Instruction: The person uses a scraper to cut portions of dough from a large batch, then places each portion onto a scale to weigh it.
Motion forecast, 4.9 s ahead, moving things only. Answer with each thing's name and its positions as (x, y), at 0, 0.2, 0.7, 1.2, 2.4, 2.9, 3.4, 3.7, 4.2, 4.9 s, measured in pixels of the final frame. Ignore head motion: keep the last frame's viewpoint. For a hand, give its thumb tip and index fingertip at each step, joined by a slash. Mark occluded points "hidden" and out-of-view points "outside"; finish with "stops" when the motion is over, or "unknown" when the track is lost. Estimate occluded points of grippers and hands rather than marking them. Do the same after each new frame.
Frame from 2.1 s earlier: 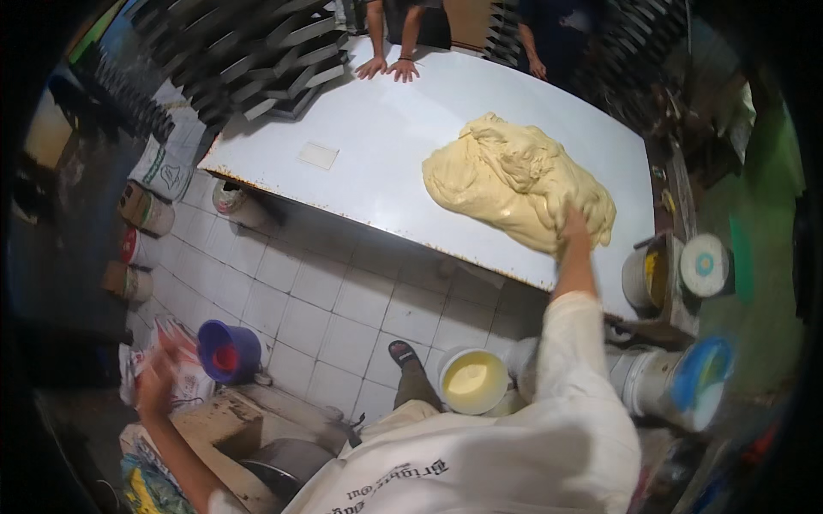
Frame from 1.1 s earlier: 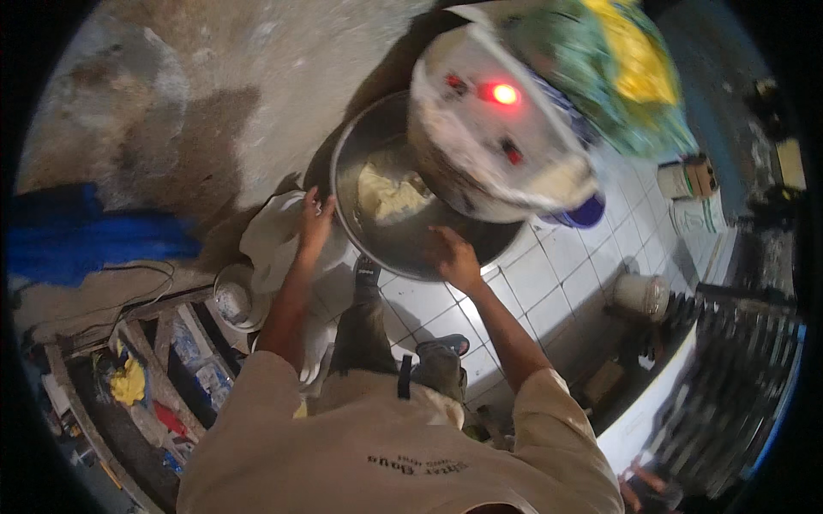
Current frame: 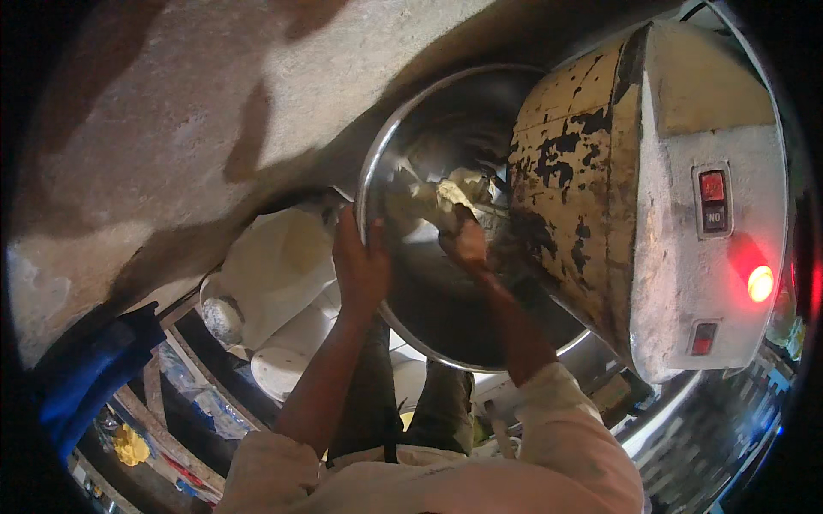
leftover lump of dough: (457, 195) (449, 199) (455, 196) (473, 190) (490, 298) (549, 490) outside outside hidden hidden
left hand: (377, 221)/(362, 205) (381, 220)/(367, 207) (381, 221)/(366, 209) (384, 215)/(371, 205) (383, 218)/(367, 201) (306, 246)/(304, 248) (519, 378)/(515, 369) (597, 374)/(592, 363) (605, 467)/(604, 462) outside
right hand: (434, 231)/(441, 198) (407, 223)/(412, 183) (405, 200)/(402, 191) (439, 215)/(461, 183) (481, 324)/(500, 286) (541, 479)/(547, 472) outside outside outside outside

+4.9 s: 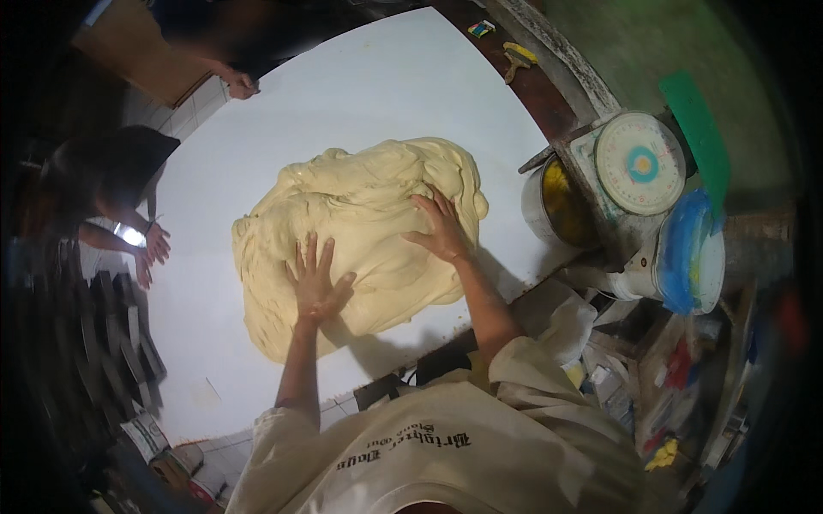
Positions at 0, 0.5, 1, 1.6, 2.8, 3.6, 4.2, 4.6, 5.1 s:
large batch of yellow dough: (358, 242) (353, 245) (354, 241) (345, 253) (327, 224) (358, 225) (297, 247) (342, 278) (333, 278)
left hand: (348, 275)/(325, 244) (335, 308)/(312, 287) (316, 334)/(298, 309) (357, 350)/(351, 334) (286, 274)/(259, 250) (290, 188)/(263, 160) (211, 232)/(215, 220) (324, 394)/(319, 371) (245, 326)/(247, 320)
right hand: (412, 230)/(418, 198) (413, 278)/(424, 238) (448, 271)/(445, 238) (442, 308)/(435, 293) (410, 196)/(407, 157) (328, 162)/(325, 122) (309, 148)/(305, 139) (431, 354)/(421, 333) (412, 307)/(417, 287)

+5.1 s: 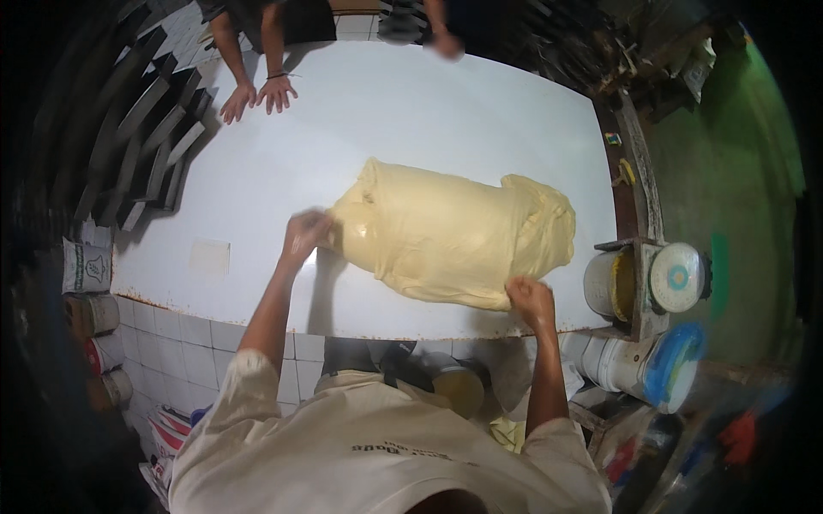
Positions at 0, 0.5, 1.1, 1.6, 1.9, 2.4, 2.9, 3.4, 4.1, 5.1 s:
large batch of yellow dough: (450, 235) (435, 240) (430, 248) (440, 243) (453, 243) (470, 243) (509, 241) (460, 268) (464, 269) (451, 258)
left hand: (331, 225)/(334, 222) (371, 199)/(384, 186) (305, 324)/(312, 299) (377, 260)/(373, 227) (355, 276)/(354, 244) (508, 181)/(488, 155) (556, 181)/(545, 184) (505, 345)/(524, 307) (536, 294)/(543, 267) (216, 270)/(210, 240)
right hand: (505, 292)/(511, 280) (378, 204)/(385, 186) (353, 334)/(350, 299) (470, 246)/(491, 225) (468, 270)/(488, 249) (546, 182)/(562, 163) (574, 197)/(577, 194) (544, 314)/(555, 300) (544, 281)/(552, 264) (522, 240)/(529, 228)

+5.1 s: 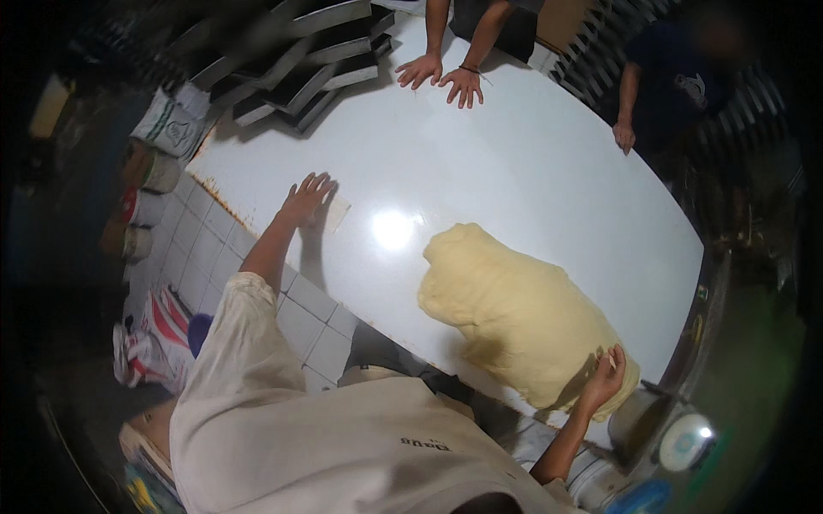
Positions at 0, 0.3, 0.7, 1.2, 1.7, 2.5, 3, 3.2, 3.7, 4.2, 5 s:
white plastic dough scraper: (332, 215) (317, 207) (419, 331) (462, 327) (463, 230) (495, 220) (489, 297) (505, 373) (565, 508) outside (556, 450)
cut portion of dough: hidden hidden hidden hidden (398, 256) (389, 227) (373, 203) (375, 198) (726, 417) (718, 453) (718, 453)
left hand: (317, 213)/(328, 182) (309, 225)/(310, 200) (413, 314)/(434, 299) (441, 305)/(454, 293) (370, 270)/(379, 252) (425, 254)/(433, 236) (379, 220)/(366, 190) (381, 198)/(377, 179) (724, 404)/(747, 412) (716, 455)/(733, 451) (504, 252)/(493, 227)
right hand: (609, 355)/(617, 347) (531, 320)/(536, 311) (408, 337)/(422, 327) (453, 330)/(465, 330) (460, 243)/(473, 244) (490, 227)/(500, 231) (490, 296)/(501, 298) (504, 375)/(508, 378) (564, 496)/(565, 493) outside (551, 441)/(550, 438)

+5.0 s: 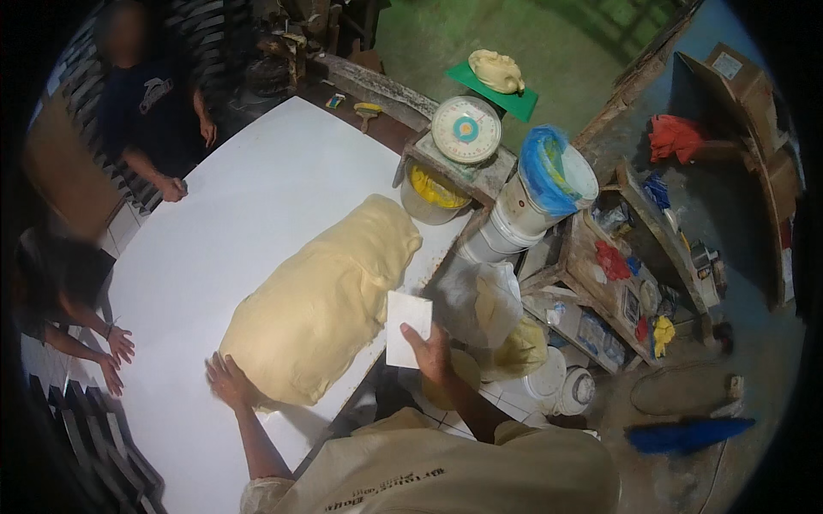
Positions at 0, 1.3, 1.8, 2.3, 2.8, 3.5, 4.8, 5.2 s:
white plastic dough scraper: (408, 329) (223, 398) (244, 414) (226, 400) (426, 292) (500, 283) (461, 261) (364, 249)
small piece of dough: hidden hidden (258, 423) (235, 465) (315, 131) hidden hidden hidden
left hand: (228, 355)/(215, 356) (240, 415)/(244, 411) (243, 428)/(251, 425) (227, 461)/(229, 459) (306, 145)/(315, 121) (503, 76)/(506, 69) (370, 253)/(362, 241) (367, 243)/(366, 237)
right hand: (407, 327)/(410, 322) (237, 410)/(233, 399) (248, 421)/(243, 404) (243, 410)/(242, 402) (427, 292)/(427, 289) (502, 278)/(504, 278) (459, 254)/(457, 254) (361, 245)/(360, 248)

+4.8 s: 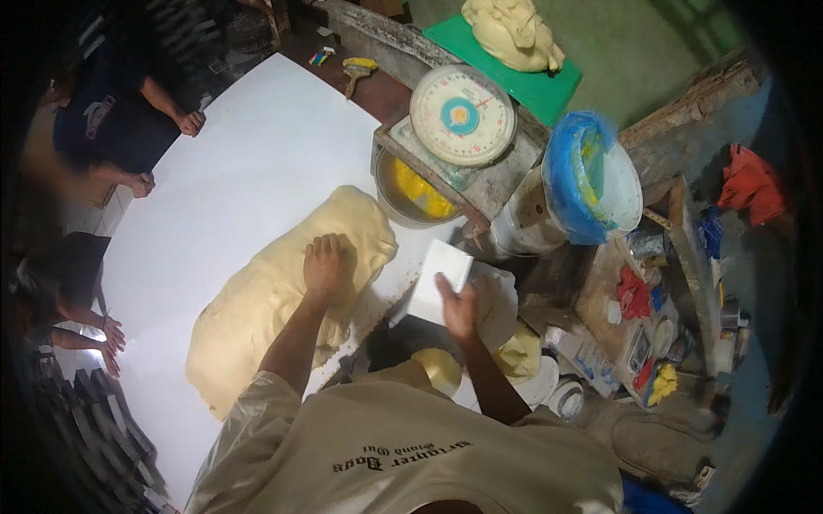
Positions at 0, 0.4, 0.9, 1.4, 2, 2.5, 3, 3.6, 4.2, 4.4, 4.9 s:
white plastic dough scraper: (440, 283) (330, 249) (359, 288) (469, 305) (402, 252) (305, 319) (436, 282) (431, 304) (386, 389) (343, 389) (254, 389)
cut portion of dough: (512, 32) (512, 32) (512, 32) (512, 32) (512, 32) (512, 32) (516, 35) (198, 34) (145, 304) stops
left hand: (335, 254)/(328, 239) (312, 266)/(312, 258) (469, 12)/outside (552, 13)/outside (347, 251)/(345, 236) (334, 180)/(335, 162) (540, 68)/(543, 26) unknown
right hand: (437, 275)/(438, 271) (324, 247)/(328, 245) (359, 290)/(361, 285) (469, 303)/(472, 294) (399, 246)/(403, 241) (291, 308)/(305, 291) (437, 279)/(435, 274) (436, 296)/(439, 286) (379, 383)/(392, 371) (338, 392)/(352, 378) (255, 394)/(256, 384)

